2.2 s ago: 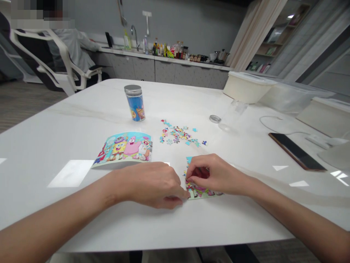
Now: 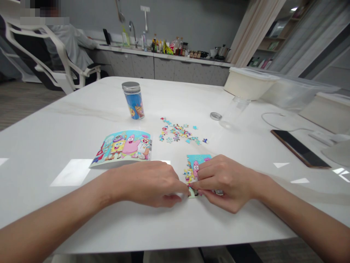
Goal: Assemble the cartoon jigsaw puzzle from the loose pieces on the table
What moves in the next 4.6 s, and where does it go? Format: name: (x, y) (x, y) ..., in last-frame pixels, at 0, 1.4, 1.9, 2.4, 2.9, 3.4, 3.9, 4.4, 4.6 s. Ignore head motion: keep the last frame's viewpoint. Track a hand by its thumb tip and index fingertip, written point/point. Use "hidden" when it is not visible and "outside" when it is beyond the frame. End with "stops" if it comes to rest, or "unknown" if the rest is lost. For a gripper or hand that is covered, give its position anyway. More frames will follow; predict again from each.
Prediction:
left hand: (175, 196)/(178, 202) (175, 179)/(188, 177) (176, 179)/(190, 168) (167, 150)/(161, 153) (168, 151)/(162, 153) (168, 153)/(165, 154) stops
right hand: (204, 191)/(195, 197) (207, 138)/(203, 144) (206, 137)/(202, 136) (203, 141)/(199, 140) (202, 143)/(196, 142) (193, 148)/(184, 141) (192, 145)/(183, 144) (192, 150)/(183, 148) (191, 147)/(184, 147)

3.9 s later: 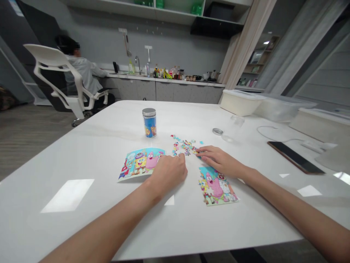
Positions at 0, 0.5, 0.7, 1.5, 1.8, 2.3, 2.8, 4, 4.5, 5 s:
yellow SpongeBob face puzzle piece: (195, 153) (198, 157) (197, 158) (202, 169) (202, 170) (201, 172) (201, 173) (199, 174) (195, 183) (196, 183)
left hand: (183, 164)/(179, 164) (182, 164)/(179, 166) (182, 164)/(180, 165) (194, 183)/(192, 189) (197, 177)/(196, 176) (196, 171)/(197, 172) (201, 173)/(198, 177) (202, 174)/(198, 180) (197, 179)/(194, 185) (194, 179)/(192, 184)
right hand: (202, 158)/(194, 157) (203, 162)/(195, 161) (202, 160)/(196, 160) (205, 171)/(202, 169) (206, 172)/(203, 169) (206, 176)/(204, 173) (205, 173)/(203, 171) (203, 173)/(202, 171) (208, 176)/(205, 180) (211, 187)/(208, 194)

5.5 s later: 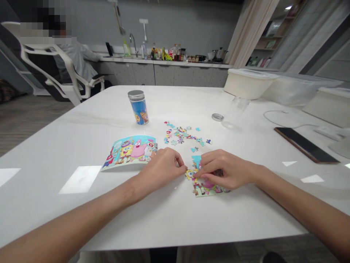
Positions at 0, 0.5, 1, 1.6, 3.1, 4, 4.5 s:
left hand: (184, 167)/(182, 173) (189, 171)/(186, 172) (169, 146)/(167, 147) (155, 143)/(161, 146) (157, 142)/(161, 143) (159, 144)/(163, 141) (159, 144)/(165, 138)
right hand: (202, 176)/(199, 183) (201, 175)/(199, 181) (208, 137)/(202, 137) (210, 139)/(203, 139) (207, 140)/(201, 138) (209, 139)/(204, 138) (217, 140)/(208, 137)

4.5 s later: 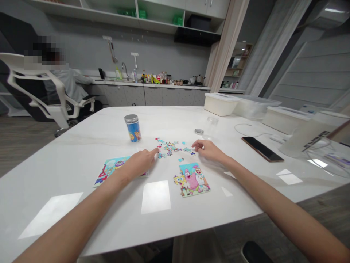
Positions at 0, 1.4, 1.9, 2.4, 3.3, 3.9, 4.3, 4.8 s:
right hand: (199, 151)/(192, 149) (183, 157)/(176, 156) (185, 147)/(180, 145) (187, 145)/(185, 144) (187, 147)/(184, 147) (188, 148)/(184, 150) (188, 148)/(185, 149) (183, 152)/(177, 147)

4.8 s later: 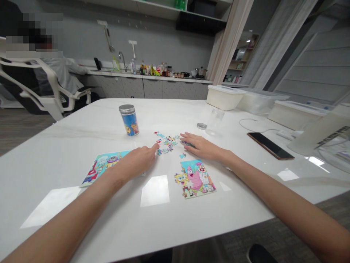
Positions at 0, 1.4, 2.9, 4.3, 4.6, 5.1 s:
right hand: (185, 148)/(178, 141) (178, 149)/(170, 142) (174, 145)/(169, 146) (188, 138)/(182, 139) (180, 138)/(175, 140) (193, 135)/(190, 135)

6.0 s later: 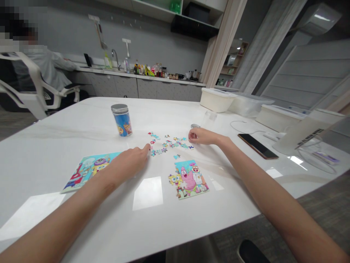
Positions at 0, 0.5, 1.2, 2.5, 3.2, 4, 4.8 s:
right hand: (192, 141)/(189, 140) (187, 139)/(184, 138) (188, 149)/(186, 145) (181, 143)/(181, 142) (184, 142)/(180, 143) (185, 144)/(184, 144) (187, 142)/(186, 143)

